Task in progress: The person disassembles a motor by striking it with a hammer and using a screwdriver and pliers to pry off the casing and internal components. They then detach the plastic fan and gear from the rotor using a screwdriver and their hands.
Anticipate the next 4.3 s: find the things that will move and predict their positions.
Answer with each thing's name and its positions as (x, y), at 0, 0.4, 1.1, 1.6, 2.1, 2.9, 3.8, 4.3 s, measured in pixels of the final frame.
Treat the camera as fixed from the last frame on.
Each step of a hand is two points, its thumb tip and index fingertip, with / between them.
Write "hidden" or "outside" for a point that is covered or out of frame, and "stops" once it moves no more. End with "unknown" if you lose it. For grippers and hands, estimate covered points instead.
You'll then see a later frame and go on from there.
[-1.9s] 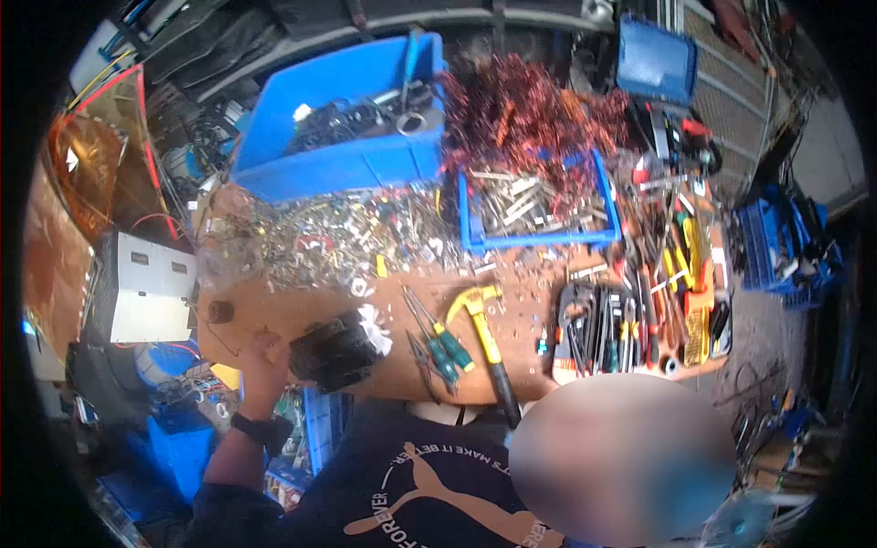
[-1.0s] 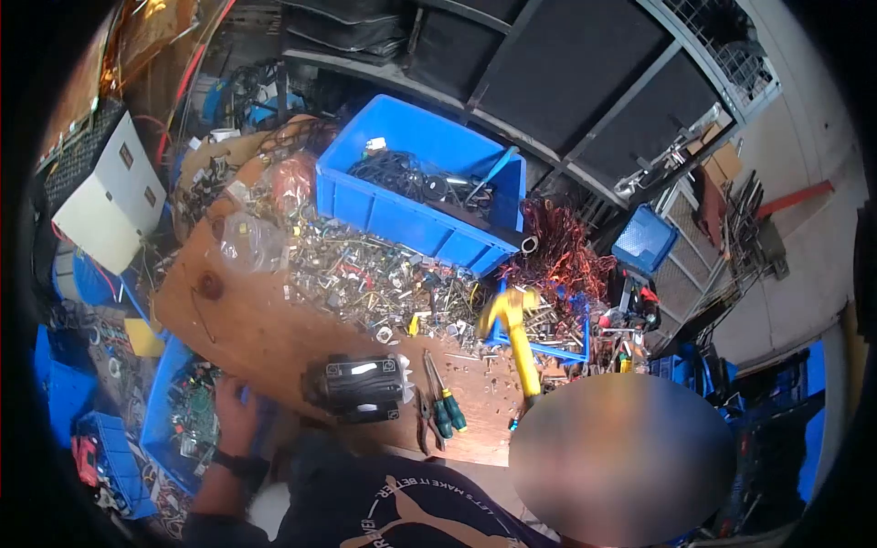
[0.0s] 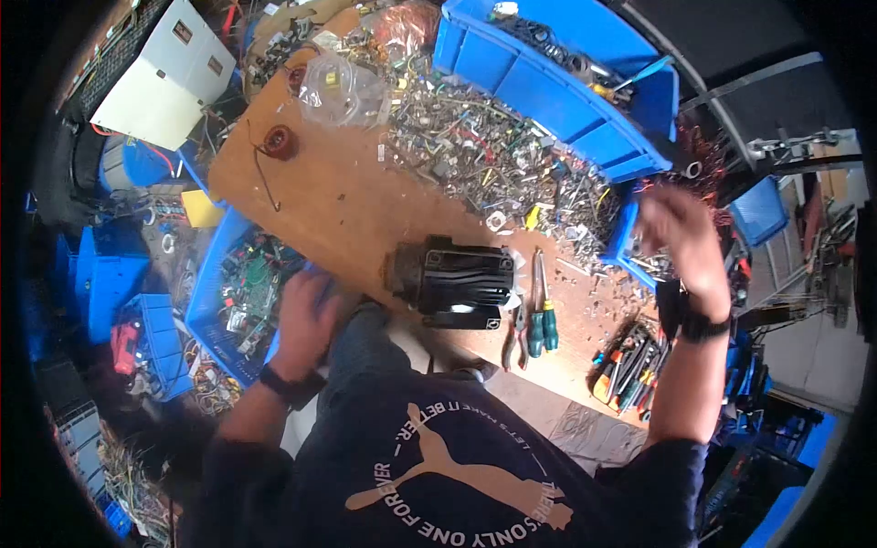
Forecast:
left hand: (332, 301)/(322, 282) (347, 256)/(344, 244) (331, 291)/(326, 280) (326, 307)/(322, 297) (332, 326)/(332, 313) (406, 340)/(406, 324) (415, 328)/(414, 313) (409, 314)/(412, 300)
right hand: (642, 208)/(637, 211) (594, 356)/(597, 336) (507, 386)/(516, 366) (496, 339)/(509, 329) (498, 314)/(503, 321) (491, 313)/(496, 325) (465, 343)/(470, 353) (466, 356)/(490, 346)

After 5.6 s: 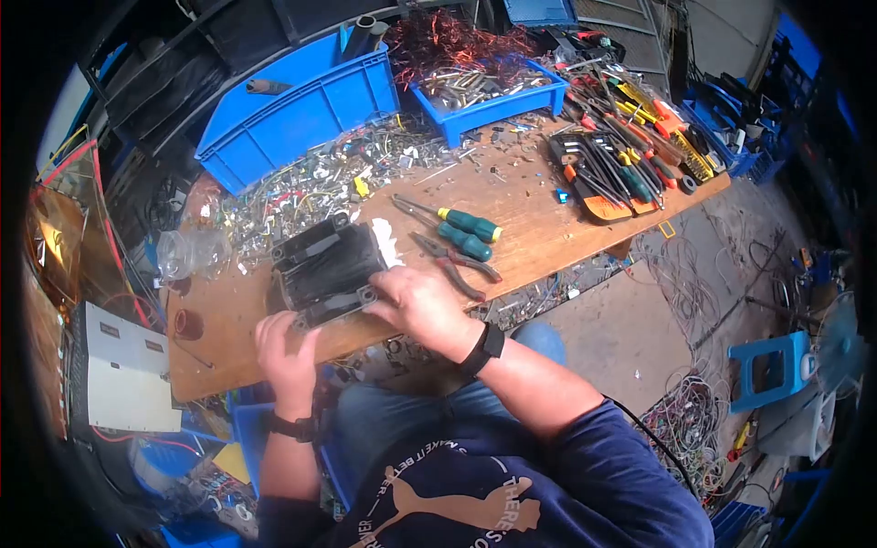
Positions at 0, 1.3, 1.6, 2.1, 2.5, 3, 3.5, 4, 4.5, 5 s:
black electric motor with white fan: (332, 269) (338, 240) (336, 240) (345, 237) (342, 237) (344, 236) (344, 227) (334, 224) (334, 211) (333, 210)
left hand: (314, 333)/(292, 317) (304, 222)/(288, 219) (303, 195)/(293, 201) (315, 181)/(309, 202) (321, 174)/(312, 200) (319, 172)/(309, 194) (330, 157)/(314, 183) (305, 144)/(301, 157) (269, 243)/(260, 241) (274, 234)/(288, 233)
right hand: (371, 310)/(374, 283) (416, 242)/(421, 215) (385, 234)/(393, 197) (375, 238)/(387, 211) (384, 230)/(396, 214) (383, 237)/(395, 213) (373, 218)/(373, 165) (344, 205)/(349, 169) (340, 187)/(344, 155) (353, 179)/(383, 144)

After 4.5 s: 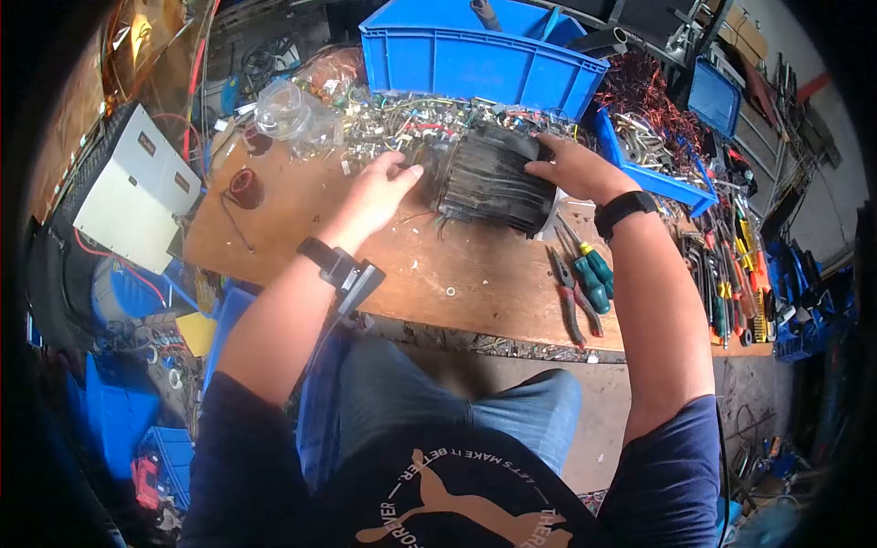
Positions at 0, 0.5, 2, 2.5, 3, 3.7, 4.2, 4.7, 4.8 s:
black electric motor with white fan: (489, 178) (492, 178) (499, 202) (490, 212) (476, 248) (458, 244) (467, 214) (468, 201) (466, 197)
left hand: (417, 168)/(398, 157) (434, 164)/(439, 169) (432, 171)/(433, 179) (411, 196)/(412, 200) (392, 238)/(398, 244) (374, 264)/(385, 266) (366, 244)/(388, 243) (368, 250)/(349, 221) (392, 234)/(372, 191)
right hand: (529, 167)/(540, 137) (547, 170)/(580, 155) (551, 212)/(550, 217) (550, 221)/(549, 228) (543, 244)/(541, 259) (531, 227)/(542, 240) (523, 181)/(543, 210) (517, 158)/(537, 187) (513, 153)/(532, 182)

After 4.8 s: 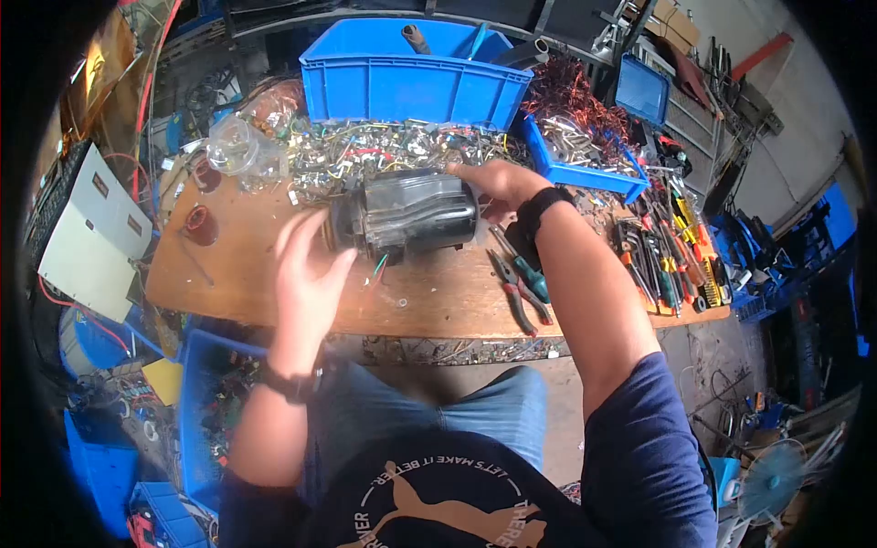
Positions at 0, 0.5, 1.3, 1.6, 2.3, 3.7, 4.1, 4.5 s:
black electric motor with white fan: (407, 212) (411, 207) (409, 198) (403, 199) (398, 198) (393, 199) (385, 202) (386, 205)
left hand: (344, 252)/(323, 214) (368, 233)/(363, 197) (361, 177)/(358, 166) (353, 171)/(352, 164) (344, 217)/(332, 175) (337, 179)/(342, 185) (315, 188)/(321, 189) (328, 208)/(327, 191)
right hand: (446, 167)/(466, 192) (448, 158)/(466, 172) (545, 249)/(549, 234) (545, 288)/(548, 272) (580, 348)/(583, 333) (560, 348)/(561, 333) (560, 343)/(563, 326) (551, 337)/(556, 321)

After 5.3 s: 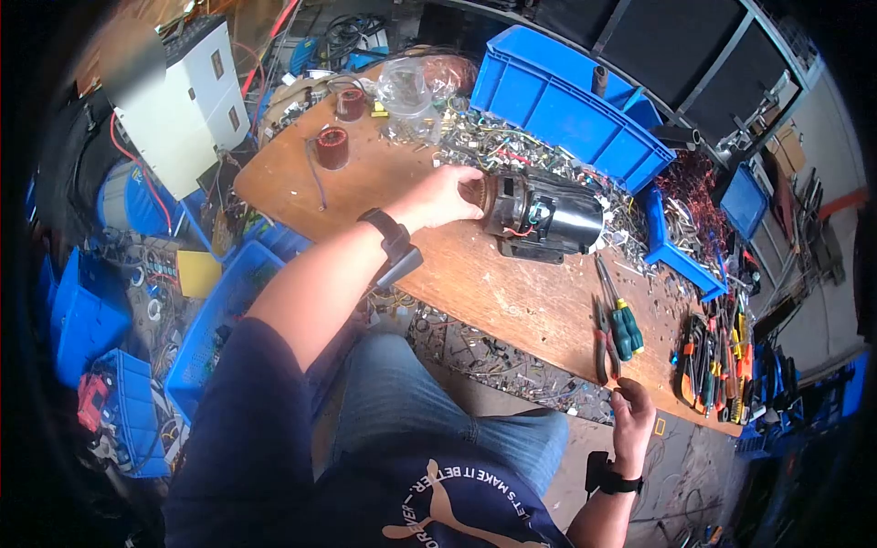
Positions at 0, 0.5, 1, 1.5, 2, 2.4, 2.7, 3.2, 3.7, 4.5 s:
black electric motor with white fan: (539, 214) (543, 215) (550, 217) (556, 220) (565, 222) (559, 219) (556, 218) (541, 230) (551, 264) (546, 276)
left hand: (480, 216)/(481, 181) (478, 214)/(476, 177) (510, 176)/(491, 143) (547, 215)/(536, 160) (547, 220)/(533, 171) (552, 224)/(540, 167) (545, 223)/(535, 166) (516, 238)/(518, 180) (523, 260)/(546, 210) (526, 266)/(565, 225)
right hand: (614, 398)/(620, 382) (613, 399)/(624, 384) (622, 400)/(635, 386) (605, 379)/(607, 363) (593, 251)/(574, 263) (588, 246)/(568, 256) (583, 248)/(567, 256) (573, 268)/(556, 281) (564, 314)/(545, 318) (542, 391)/(535, 387)

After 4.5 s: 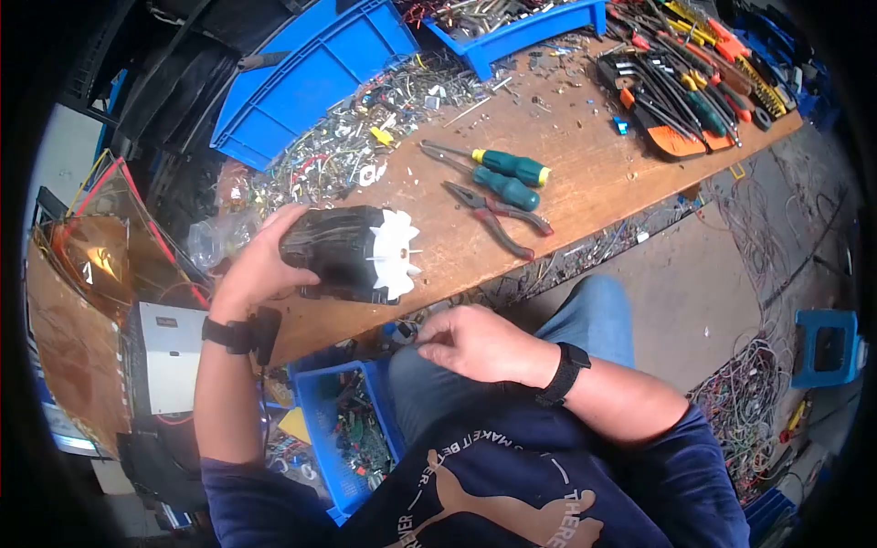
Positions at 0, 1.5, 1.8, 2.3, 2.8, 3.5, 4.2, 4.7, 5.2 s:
black electric motor with white fan: (343, 253) (343, 263) (342, 261) (339, 261) (326, 261) stops
green screwdriver with yellow handle ends: (497, 162) (497, 162) (497, 162) (497, 162) (497, 162) (497, 162) (497, 162) (494, 160) (478, 113)
left hand: (310, 277)/(306, 210) (337, 203)/(341, 209) (338, 203)/(338, 209) (336, 205)/(337, 210) (334, 211)/(336, 220) stops
right hand: (424, 351)/(428, 346) (385, 221)/(413, 221) (387, 220)/(406, 224) (388, 240)/(390, 231) (386, 247)/(384, 237) (372, 233)/(397, 221) (504, 190)/(515, 171) (518, 173)/(531, 157) (498, 104)/(509, 94)

